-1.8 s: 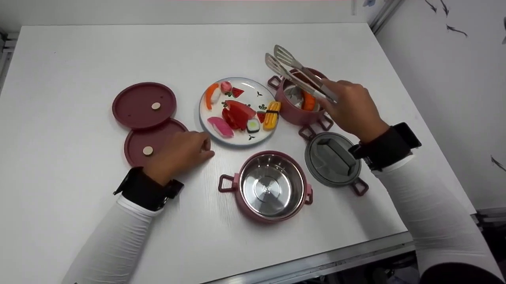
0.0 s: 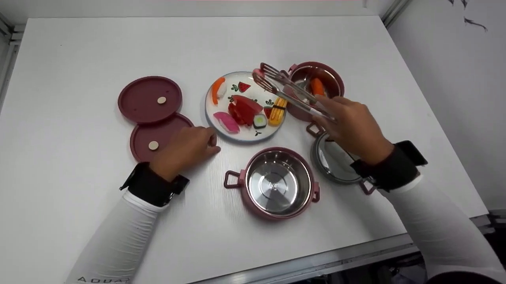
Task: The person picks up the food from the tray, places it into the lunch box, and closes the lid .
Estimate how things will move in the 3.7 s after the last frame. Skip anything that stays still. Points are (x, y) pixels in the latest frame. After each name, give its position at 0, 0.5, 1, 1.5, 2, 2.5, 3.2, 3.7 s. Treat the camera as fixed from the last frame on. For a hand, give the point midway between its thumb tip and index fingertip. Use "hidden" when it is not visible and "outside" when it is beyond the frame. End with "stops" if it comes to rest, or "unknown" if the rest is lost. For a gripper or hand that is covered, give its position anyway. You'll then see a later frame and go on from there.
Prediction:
metal tongs: (294, 94) (342, 100) (343, 102) (319, 122) (309, 133) (306, 130) (306, 131) (300, 126)
small pink toy food piece: (258, 74) (308, 74) (306, 81) (305, 89) (303, 97) stops
yellow egg sushi with black band: (277, 111) (277, 111) (277, 111) (277, 111) (277, 111) (277, 110) (277, 107) (270, 101)
right hand: (315, 112) (361, 117) (362, 120) (342, 139) (334, 150) (327, 146) (330, 150) (321, 141)

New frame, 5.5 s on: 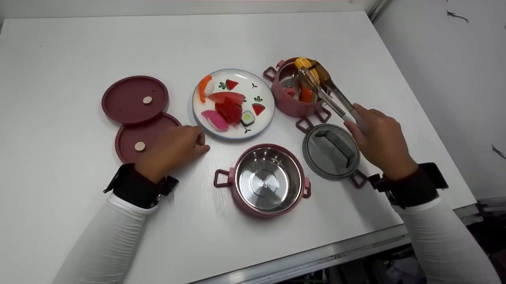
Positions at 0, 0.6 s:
yellow egg sushi with black band: (308, 70) (297, 85)

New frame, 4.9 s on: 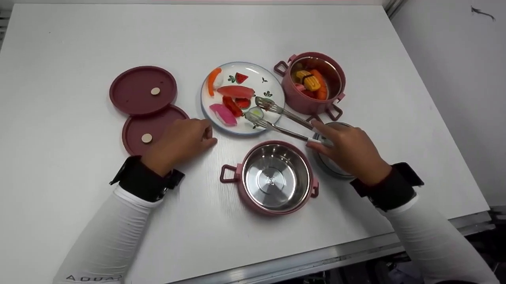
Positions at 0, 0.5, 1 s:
metal tongs: (289, 126) (288, 125) (301, 102)
cucumber maki roll: (255, 114) (254, 115) (267, 87)
right hand: (312, 137) (310, 138) (324, 121)

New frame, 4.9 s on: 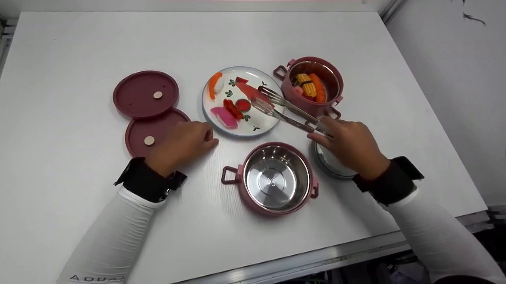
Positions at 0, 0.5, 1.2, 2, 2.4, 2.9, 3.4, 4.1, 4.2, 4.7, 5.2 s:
metal tongs: (292, 114) (327, 147) (324, 165) (287, 118) (276, 115) (272, 114) (267, 114) (287, 123) (296, 131) (314, 169) (313, 176)
salmon nigiri sushi: (253, 94) (281, 127) (273, 157) (268, 166) stops
dark red-orange sushi: (232, 109) (232, 109) (232, 109) (232, 109) (232, 109) (236, 106) (235, 105) (247, 107) (252, 115) (268, 158) (262, 175)
right hand: (317, 135) (353, 161) (352, 174) (314, 136) (299, 130) (294, 128) (291, 129) (317, 140) (323, 147) (344, 178) (340, 183)

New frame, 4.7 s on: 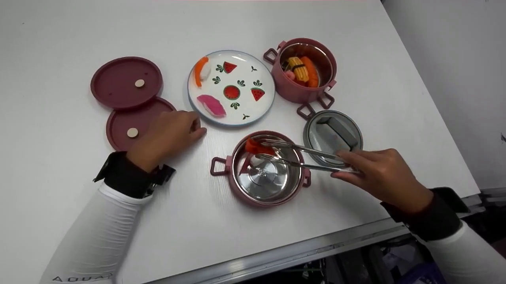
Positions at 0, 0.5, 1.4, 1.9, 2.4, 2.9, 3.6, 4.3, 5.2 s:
metal tongs: (305, 158) (304, 166) (254, 108) (246, 108) (246, 108) (256, 106) (300, 159) (306, 165) (258, 111)
dark red-orange sushi: (258, 148) (252, 166) (252, 182) stops
bright pink nigiri sushi: (211, 105) (211, 105) (211, 105) (211, 105) (209, 102) (216, 96) (250, 152) (258, 174) (258, 174)
right hand: (336, 167) (332, 171) (282, 122) (274, 121) (274, 123) (281, 124) (330, 167) (336, 172) (285, 123)

